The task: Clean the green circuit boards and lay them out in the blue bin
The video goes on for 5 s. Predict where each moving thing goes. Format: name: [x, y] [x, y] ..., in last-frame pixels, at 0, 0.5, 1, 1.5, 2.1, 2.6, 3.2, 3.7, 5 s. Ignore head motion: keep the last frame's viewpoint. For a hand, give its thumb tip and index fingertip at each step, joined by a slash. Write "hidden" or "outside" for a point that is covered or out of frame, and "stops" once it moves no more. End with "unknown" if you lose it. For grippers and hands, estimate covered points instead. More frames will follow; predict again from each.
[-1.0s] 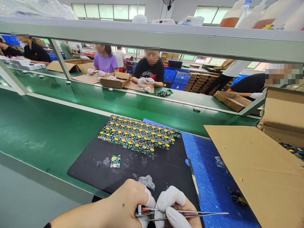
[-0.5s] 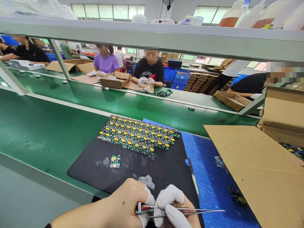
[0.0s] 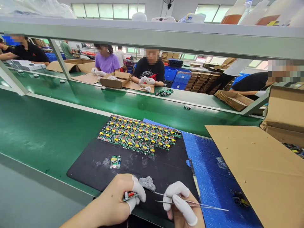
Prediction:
green circuit board with yellow transformer: [130, 196] [131, 201] [135, 189] [150, 186] [172, 160] [176, 153] [175, 145] [173, 147] [173, 147]
green circuit board with yellow transformer: [240, 199] [240, 199] [240, 199] [240, 199] [240, 199] [240, 199] [240, 199] [234, 200] [153, 201]
long metal tweezers: [189, 203] [168, 190] [168, 185] [171, 183] stops
left hand: [132, 198]/[143, 204] [134, 202]/[148, 210] [138, 189]/[157, 182] [141, 187]/[154, 170] [135, 177]/[140, 159] [115, 164]/[117, 155] [114, 165]/[116, 157] [114, 164]/[114, 153] [152, 212]/[154, 186]
right hand: [168, 190]/[165, 191] [152, 182]/[148, 186] [179, 178]/[166, 166] [155, 186]/[147, 179] [174, 159]/[168, 161] [174, 154]/[176, 148] [178, 151]/[178, 142] [227, 194]/[230, 190] [149, 203]/[150, 187]

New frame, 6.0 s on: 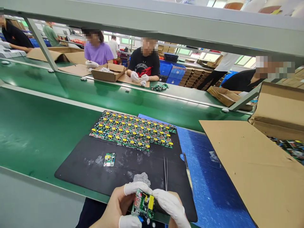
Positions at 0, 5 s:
green circuit board with yellow transformer: [143, 206] [132, 205]
long metal tweezers: [166, 175] [177, 209]
left hand: [138, 225]/[145, 188] [126, 222]/[133, 186]

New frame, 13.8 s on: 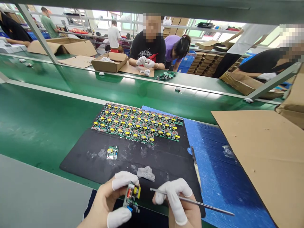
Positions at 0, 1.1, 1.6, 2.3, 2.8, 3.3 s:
green circuit board with yellow transformer: [132, 197] [133, 193] [136, 188] [124, 184] [106, 178] [92, 174]
long metal tweezers: [192, 201] [163, 204] [164, 175] [160, 173] stops
left hand: [126, 210]/[130, 180] [129, 204]/[133, 171] [132, 180]/[141, 172] [117, 173]/[127, 165] unknown
right hand: [167, 182]/[164, 195] [155, 185]/[153, 194] [178, 173]/[170, 157] [152, 193]/[145, 173] [194, 167]/[194, 158] [203, 169]/[200, 174]

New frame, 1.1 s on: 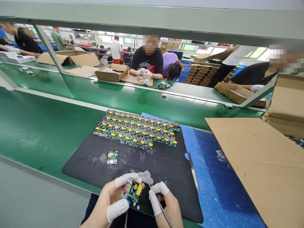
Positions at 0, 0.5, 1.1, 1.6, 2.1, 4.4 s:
green circuit board with yellow transformer: [133, 191] [136, 188] [124, 185] [108, 180] [94, 176] hidden
long metal tweezers: [161, 208] [162, 179] [158, 175] stops
thin knife with pale handle: [193, 172] [193, 172] [193, 172] [192, 168] [195, 170] [155, 224]
left hand: [129, 200]/[133, 172] [132, 180]/[140, 173] [118, 174]/[127, 168] unknown
right hand: [153, 188]/[151, 197] [176, 177]/[168, 162] [150, 194]/[144, 175] [191, 172]/[191, 163] [200, 174]/[197, 179] outside

